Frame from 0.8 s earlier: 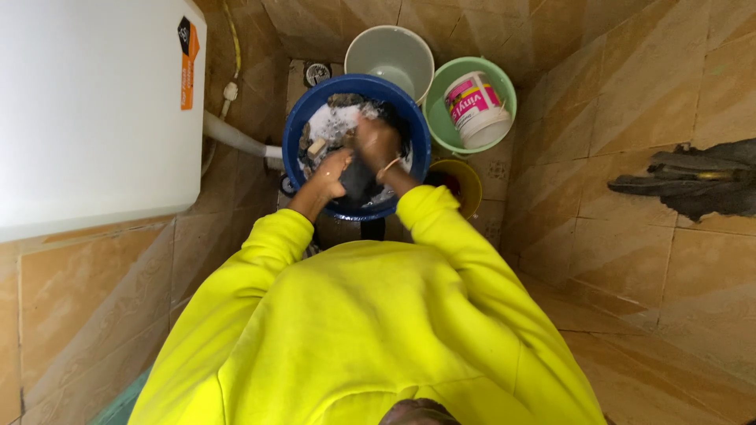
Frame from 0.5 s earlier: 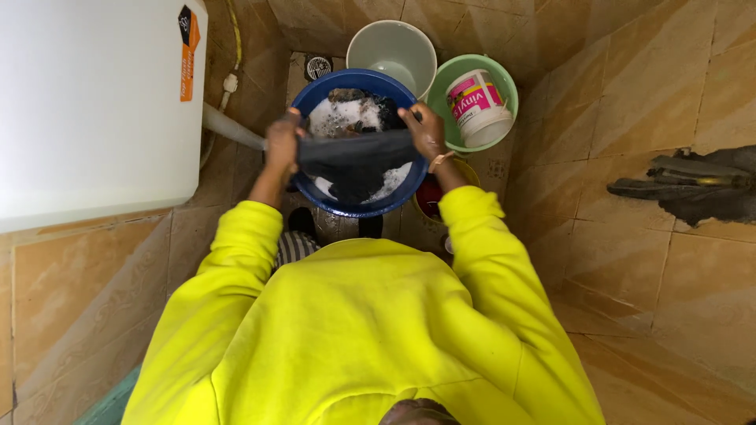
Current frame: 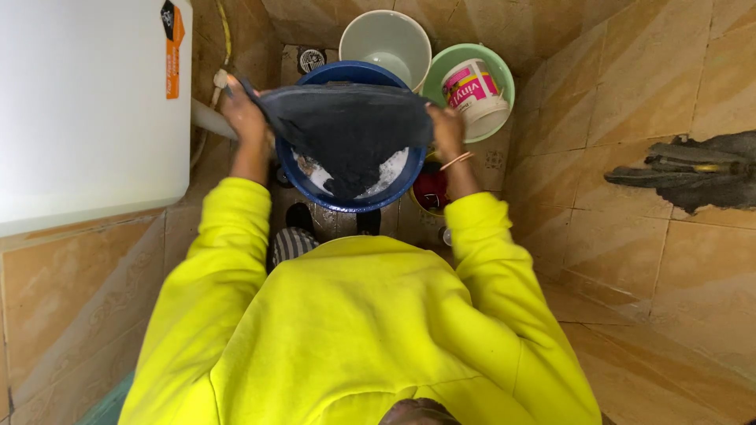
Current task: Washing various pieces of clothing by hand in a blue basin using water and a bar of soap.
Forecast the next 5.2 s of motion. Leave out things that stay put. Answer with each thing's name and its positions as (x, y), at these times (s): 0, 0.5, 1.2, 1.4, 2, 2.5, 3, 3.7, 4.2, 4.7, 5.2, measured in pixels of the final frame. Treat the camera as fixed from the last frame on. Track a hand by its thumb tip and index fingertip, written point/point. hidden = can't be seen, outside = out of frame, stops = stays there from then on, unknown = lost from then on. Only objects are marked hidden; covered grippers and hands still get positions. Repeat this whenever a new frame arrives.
dark grey garment: (350, 132) (357, 173) (360, 160) (353, 162) (357, 152) (347, 184) (344, 161) (352, 171) (357, 179) (335, 170) (359, 183)
left hand: (228, 78)/(252, 95) (341, 158)/(346, 137) (329, 139)/(336, 149) (337, 135)/(348, 136) (337, 134)/(347, 138) (337, 139)/(347, 143) (304, 116)/(314, 116) (322, 141)/(341, 152) (347, 141)/(352, 153) (335, 150)/(346, 157) (345, 142)/(357, 156)
right hand: (428, 106)/(427, 109) (364, 165)/(360, 155) (394, 153)/(388, 146) (370, 130)/(365, 128) (317, 153)/(323, 161) (337, 133)/(334, 126) (370, 150)/(375, 161) (311, 171)/(323, 165) (344, 138)/(347, 150) (311, 177)/(323, 171) (340, 134)/(342, 140)

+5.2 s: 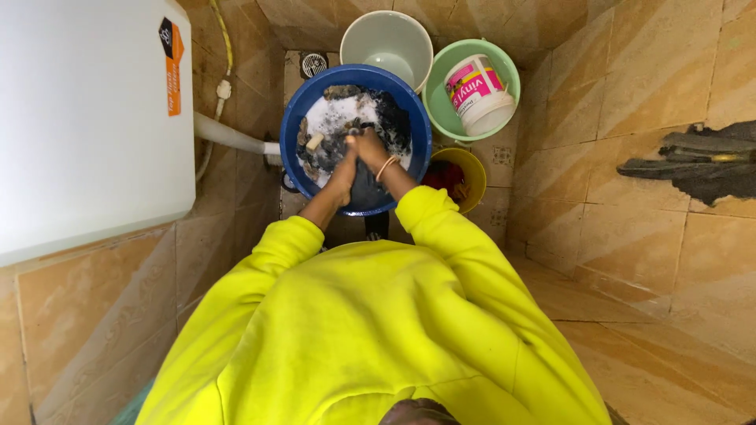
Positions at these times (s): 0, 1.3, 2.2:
dark grey garment: (365, 181) (344, 165) (351, 180)
left hand: (349, 141)/(362, 154) (331, 133)/(341, 138) (342, 151)/(350, 156)
right hand: (344, 132)/(346, 138) (315, 168)/(320, 168) (345, 152)/(348, 152)

